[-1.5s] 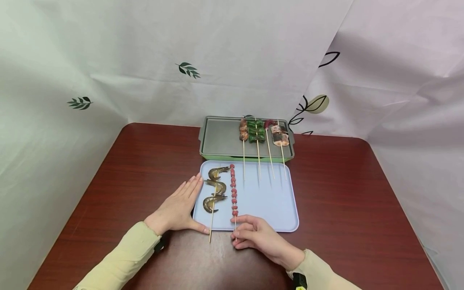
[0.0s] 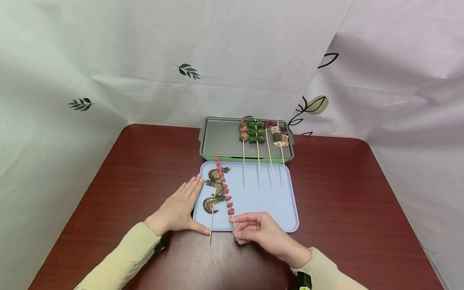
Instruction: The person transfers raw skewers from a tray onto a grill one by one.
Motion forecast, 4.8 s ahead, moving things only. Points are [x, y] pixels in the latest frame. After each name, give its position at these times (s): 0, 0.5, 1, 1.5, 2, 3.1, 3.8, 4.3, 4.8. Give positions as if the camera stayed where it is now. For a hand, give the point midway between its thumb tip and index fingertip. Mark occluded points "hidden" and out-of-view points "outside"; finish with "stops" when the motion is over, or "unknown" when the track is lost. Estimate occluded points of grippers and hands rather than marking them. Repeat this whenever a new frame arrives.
red meat skewer: [227, 194] [222, 172] [233, 142] stops
right hand: [229, 231] [231, 211] [231, 176] [233, 165] [232, 163] [234, 165] [235, 167] [231, 184] [223, 204]

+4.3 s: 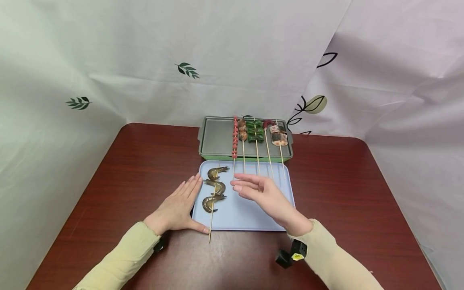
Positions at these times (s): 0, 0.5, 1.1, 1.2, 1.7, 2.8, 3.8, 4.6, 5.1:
shrimp skewer: [215, 191] [215, 191] [215, 191] [215, 191] [215, 191] [221, 189] [215, 188] [214, 135] hidden
right hand: [231, 183] [223, 203] [216, 214] [214, 214] [214, 216] [222, 222] [220, 226] [213, 175] unknown

